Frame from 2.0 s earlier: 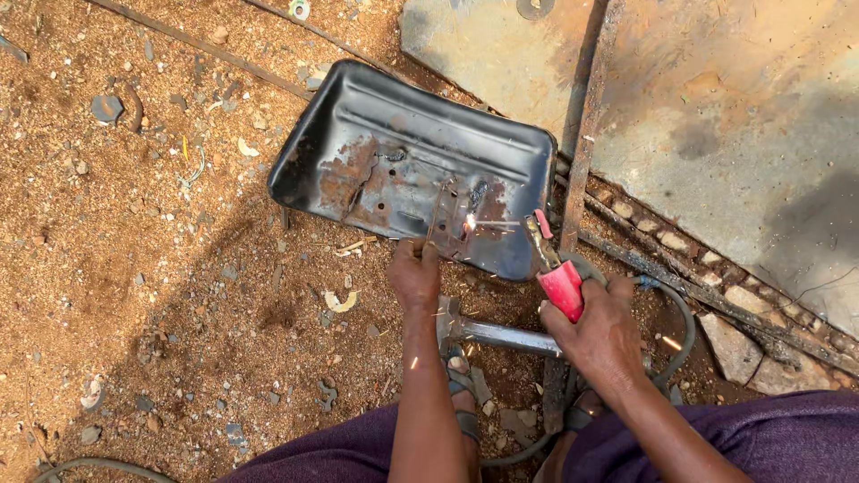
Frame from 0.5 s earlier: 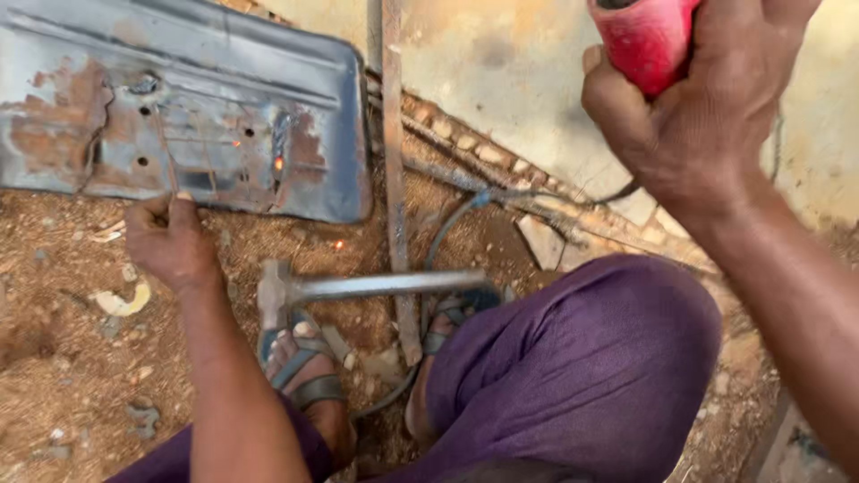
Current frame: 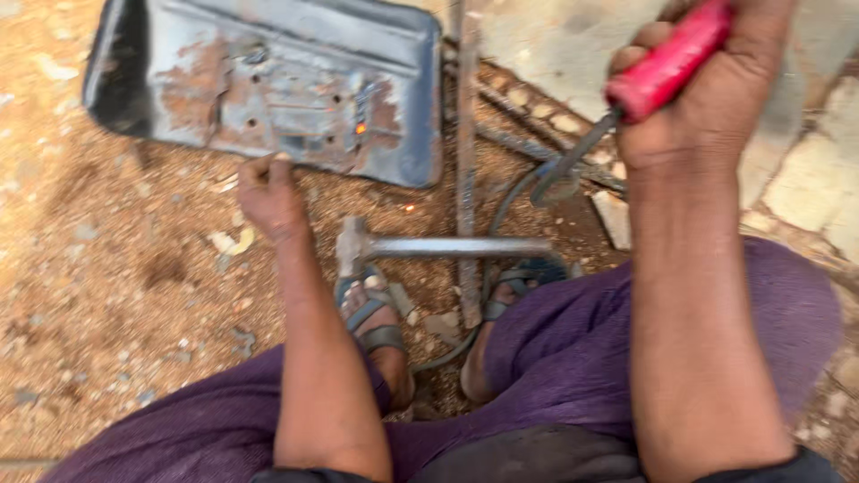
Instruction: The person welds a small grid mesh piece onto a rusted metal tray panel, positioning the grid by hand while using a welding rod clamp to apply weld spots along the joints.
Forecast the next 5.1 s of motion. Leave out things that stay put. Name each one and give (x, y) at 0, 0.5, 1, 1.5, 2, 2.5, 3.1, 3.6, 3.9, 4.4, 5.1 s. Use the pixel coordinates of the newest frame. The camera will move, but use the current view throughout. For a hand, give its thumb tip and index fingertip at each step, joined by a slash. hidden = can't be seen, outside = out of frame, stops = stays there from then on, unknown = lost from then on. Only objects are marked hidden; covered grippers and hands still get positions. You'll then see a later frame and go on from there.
small wire grid mesh piece: (303, 127) (328, 128) (343, 132) (352, 138) (349, 139) (340, 151) (346, 150) (374, 173) (388, 185) (398, 173) (416, 157)
red welding clamp with rod: (678, 56) (633, 43) (524, 158) (487, 191) (483, 186) (478, 185) (472, 191) (487, 182) (498, 175) (493, 176) (487, 188)
left hand: (280, 155)/(275, 157) (308, 166)/(306, 168) (324, 171)/(321, 172) (328, 165)/(329, 170) (319, 168)/(321, 168) (310, 179)/(313, 180) (314, 166)/(317, 166) (289, 179)/(293, 175) (364, 212)/(365, 210) (401, 210)/(406, 204) (435, 183)/(436, 183)
right hand: outside/(728, 15) (567, 86)/(596, 72) (507, 194)/(529, 182) (474, 222)/(505, 201) (466, 217)/(498, 205) (463, 216)/(495, 206) (459, 224)/(493, 209) (467, 210)/(499, 203) (479, 205)/(510, 199) (474, 208)/(507, 203) (479, 221)/(507, 197)

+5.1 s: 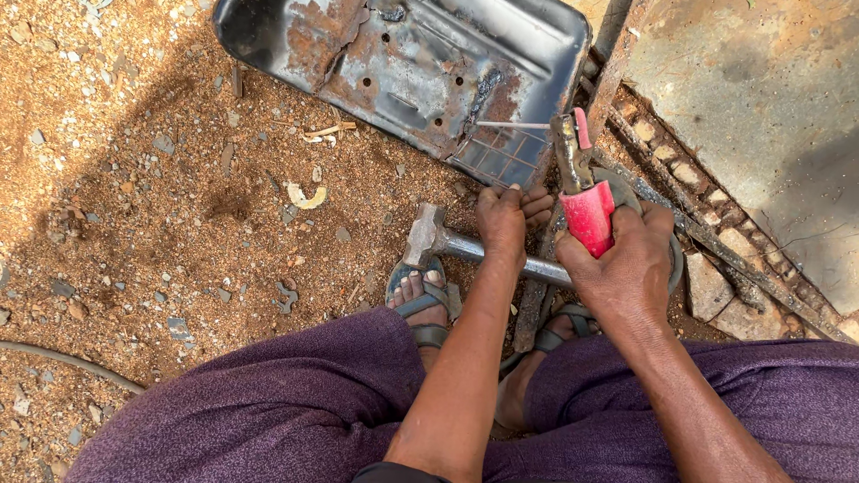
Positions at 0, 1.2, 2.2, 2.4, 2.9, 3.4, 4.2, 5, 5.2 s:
small wire grid mesh piece: (503, 156) (460, 156) (460, 158) (460, 156) (455, 157) (450, 158) (453, 155) (462, 158) (461, 158)
red welding clamp with rod: (587, 212) (570, 211) (556, 209) (558, 208) (556, 207) (553, 206) (582, 198) (558, 206) (555, 207)
left hand: (515, 187)/(515, 187) (433, 182)/(433, 180) (433, 181)/(434, 182) (432, 180)/(434, 180) (429, 179)/(428, 175) (425, 178)/(428, 180) (427, 181)/(431, 179) (432, 182)/(438, 184) (433, 182)/(438, 184)
right hand: (569, 243)/(603, 226) (547, 234)/(585, 225) (540, 232)/(573, 224) (539, 232)/(570, 227) (536, 230)/(571, 222) (534, 229)/(569, 221) (554, 220)/(588, 216) (539, 230)/(571, 222) (536, 232)/(568, 225)

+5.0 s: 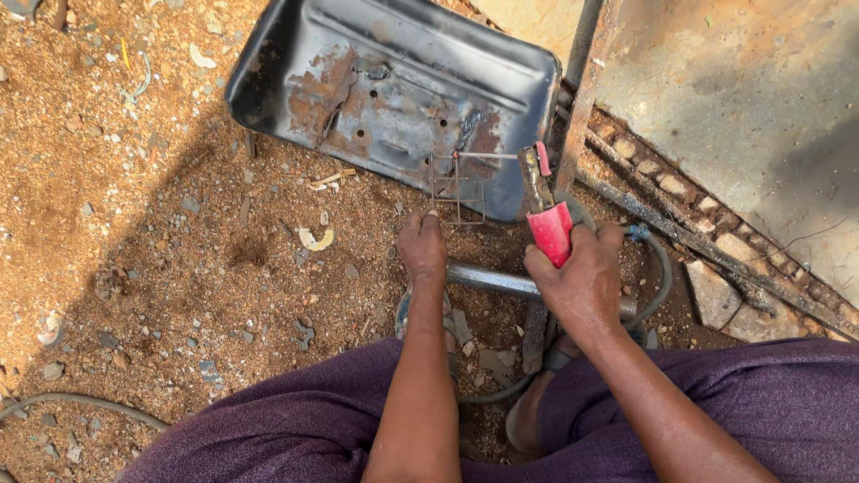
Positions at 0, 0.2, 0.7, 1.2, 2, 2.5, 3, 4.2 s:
small wire grid mesh piece: (458, 189) (457, 190) (424, 174) (381, 189) (431, 169) (433, 183) (454, 185) (442, 187)
red welding clamp with rod: (549, 227) (547, 229) (578, 203) (572, 197) (537, 203) (592, 202) (562, 218) (542, 227)
left hand: (432, 215)/(438, 216) (433, 215)/(438, 216) (401, 203)/(407, 202) (380, 220)/(384, 218) (407, 197)/(413, 197) (408, 209)/(413, 205) (430, 207)/(433, 203) (418, 206)/(422, 208)
right hand: (532, 252)/(564, 241) (531, 254)/(563, 244) (559, 223)/(595, 209) (551, 226)/(582, 220) (522, 228)/(555, 207) (566, 226)/(604, 221) (538, 242)/(574, 232) (525, 251)/(556, 240)

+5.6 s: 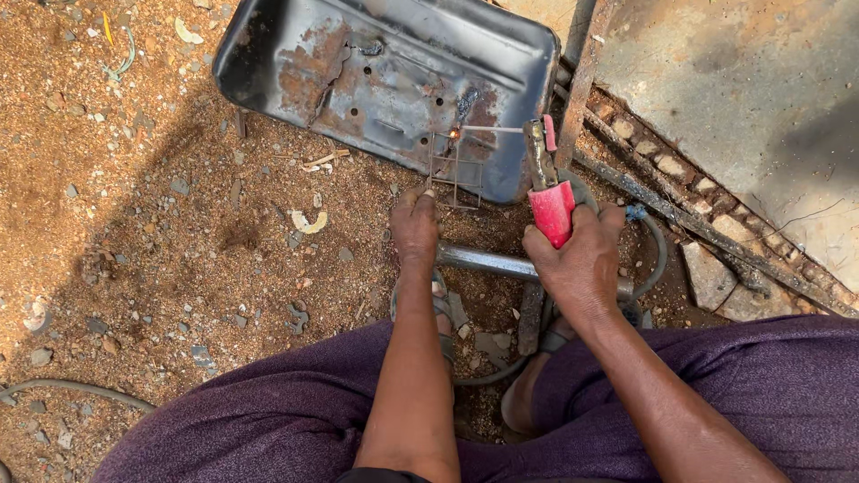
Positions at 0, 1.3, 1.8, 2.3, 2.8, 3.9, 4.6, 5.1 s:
small wire grid mesh piece: (455, 169) (451, 171) (452, 169) (450, 165) (446, 169) (453, 170) (453, 168) (429, 163)
left hand: (428, 194)/(430, 190) (427, 186)/(426, 189) (426, 190)/(427, 193) (424, 187)/(431, 188) (419, 193)/(423, 191) (427, 191)/(429, 190) (427, 188)/(428, 188) (405, 189)/(410, 187)

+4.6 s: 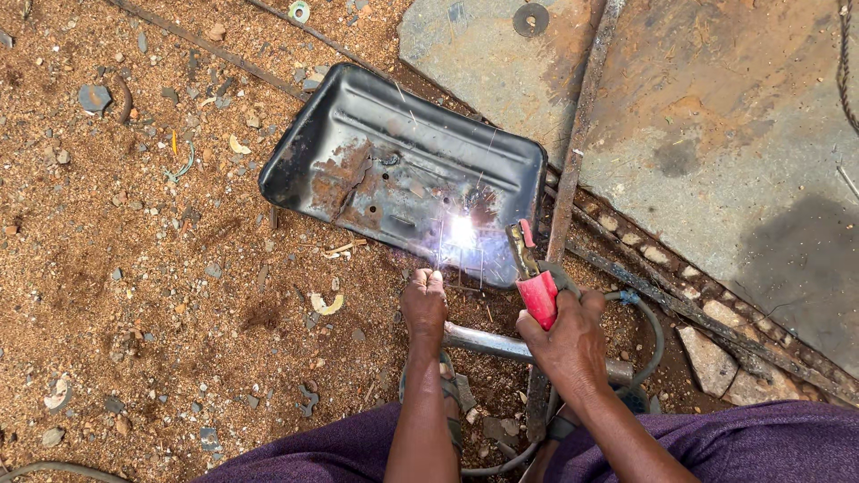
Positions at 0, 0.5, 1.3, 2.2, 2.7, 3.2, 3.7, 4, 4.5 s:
small wire grid mesh piece: (460, 255) (438, 251) (458, 258) stops
red welding clamp with rod: (537, 294) (552, 286) (540, 291) (557, 289) (547, 299) (543, 302) (540, 299) (539, 299) (550, 292)
left hand: (437, 274)/(438, 273) (416, 274)/(421, 273) (431, 281)/(434, 279) (430, 282)/(433, 279) (435, 280)/(438, 279) (436, 279)/(437, 278) (438, 276)/(439, 280) (438, 280)/(439, 281) (431, 274)/(433, 272)

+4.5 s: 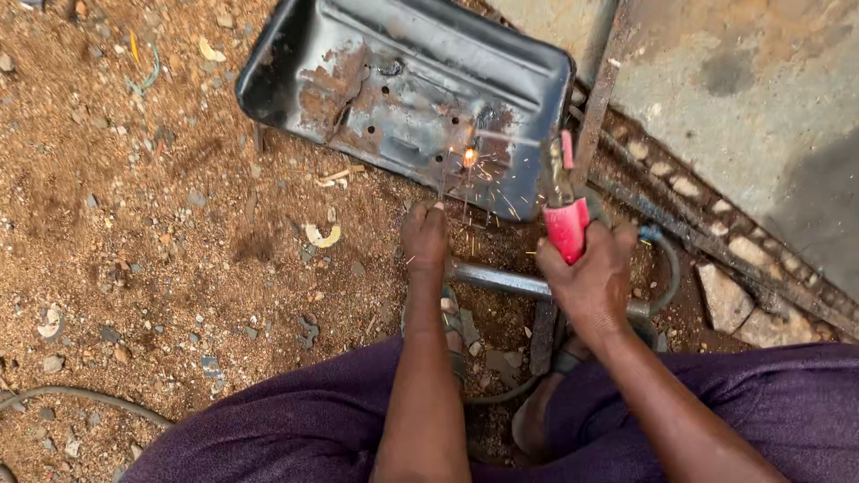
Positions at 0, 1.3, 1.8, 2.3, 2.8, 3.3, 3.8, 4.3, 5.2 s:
red welding clamp with rod: (565, 224) (546, 230) (563, 223) (551, 230) (545, 229) (544, 231) (565, 220) (551, 228) (544, 232)
left hand: (433, 204)/(435, 202) (438, 209)/(442, 215) (435, 216)/(441, 212) (438, 212)/(438, 210) (439, 215)/(443, 214) (441, 214)/(444, 217) (434, 210)/(439, 211) stops
right hand: (546, 247)/(571, 236) (532, 254)/(564, 237) (544, 246)/(572, 238) (535, 256)/(567, 245) (532, 255)/(560, 242) (529, 256)/(560, 241) (545, 244)/(574, 238) (536, 253)/(568, 240) (529, 256)/(559, 238)

